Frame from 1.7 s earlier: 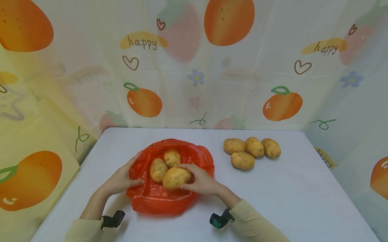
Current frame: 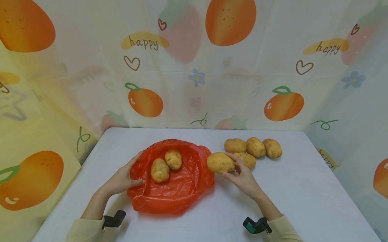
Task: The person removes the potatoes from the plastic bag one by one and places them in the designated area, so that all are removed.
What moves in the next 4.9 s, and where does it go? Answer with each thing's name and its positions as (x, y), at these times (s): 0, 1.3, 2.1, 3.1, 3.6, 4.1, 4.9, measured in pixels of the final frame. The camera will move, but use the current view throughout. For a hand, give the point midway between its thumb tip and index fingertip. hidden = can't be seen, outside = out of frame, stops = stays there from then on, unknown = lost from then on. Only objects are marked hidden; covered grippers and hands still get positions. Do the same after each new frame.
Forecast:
yellow potato: (221, 163) (265, 162) (269, 164) stops
right hand: (220, 164) (265, 162) (269, 163) (268, 164) (268, 164) (268, 163) (275, 160)

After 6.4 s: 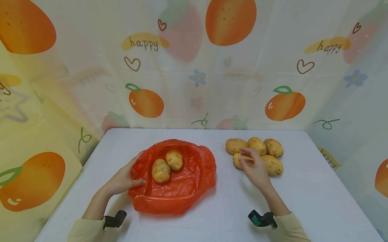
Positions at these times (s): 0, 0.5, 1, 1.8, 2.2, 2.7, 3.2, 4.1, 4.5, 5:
right hand: (235, 153) (218, 154) (201, 153) (185, 153) (179, 155) (175, 155) stops

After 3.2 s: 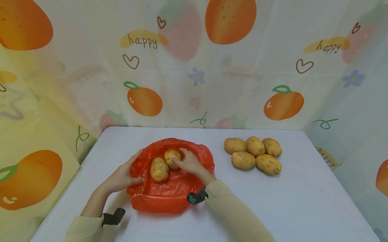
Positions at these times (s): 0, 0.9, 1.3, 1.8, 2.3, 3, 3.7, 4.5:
yellow potato: (173, 159) (173, 158) (173, 158) (173, 158) (172, 157) (175, 155) (179, 153) (194, 149)
right hand: (172, 153) (170, 154) (170, 155) (171, 155) (171, 153) (173, 152) (177, 150) (191, 148)

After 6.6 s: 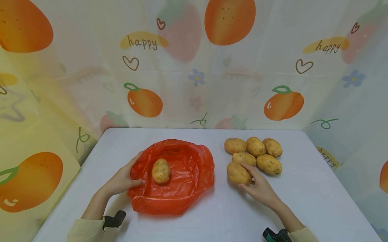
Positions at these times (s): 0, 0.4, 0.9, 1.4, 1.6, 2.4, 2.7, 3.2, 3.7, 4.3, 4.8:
yellow potato: (239, 174) (243, 178) stops
right hand: (235, 174) (240, 177) (241, 178) (242, 177) (243, 177) (244, 177) (245, 177) (245, 177) (244, 176) (244, 176) (246, 173)

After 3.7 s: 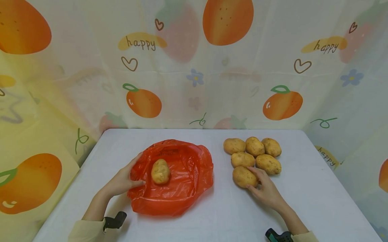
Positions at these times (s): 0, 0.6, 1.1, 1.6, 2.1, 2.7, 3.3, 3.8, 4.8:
right hand: (244, 176) (243, 176) (245, 172) (237, 170) (223, 167) (200, 167) (187, 163) (175, 159) (161, 157)

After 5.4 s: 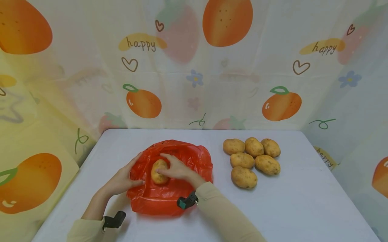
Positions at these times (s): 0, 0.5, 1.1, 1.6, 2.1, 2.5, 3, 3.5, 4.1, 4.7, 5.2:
yellow potato: (160, 172) (160, 172) (160, 172) (159, 172) (160, 170) (164, 166) (168, 164) (174, 164) (187, 165) (202, 169) (217, 172)
right hand: (155, 162) (156, 163) (155, 166) (154, 167) (156, 165) (159, 161) (162, 160) (168, 160) (180, 162) (198, 166) (214, 170)

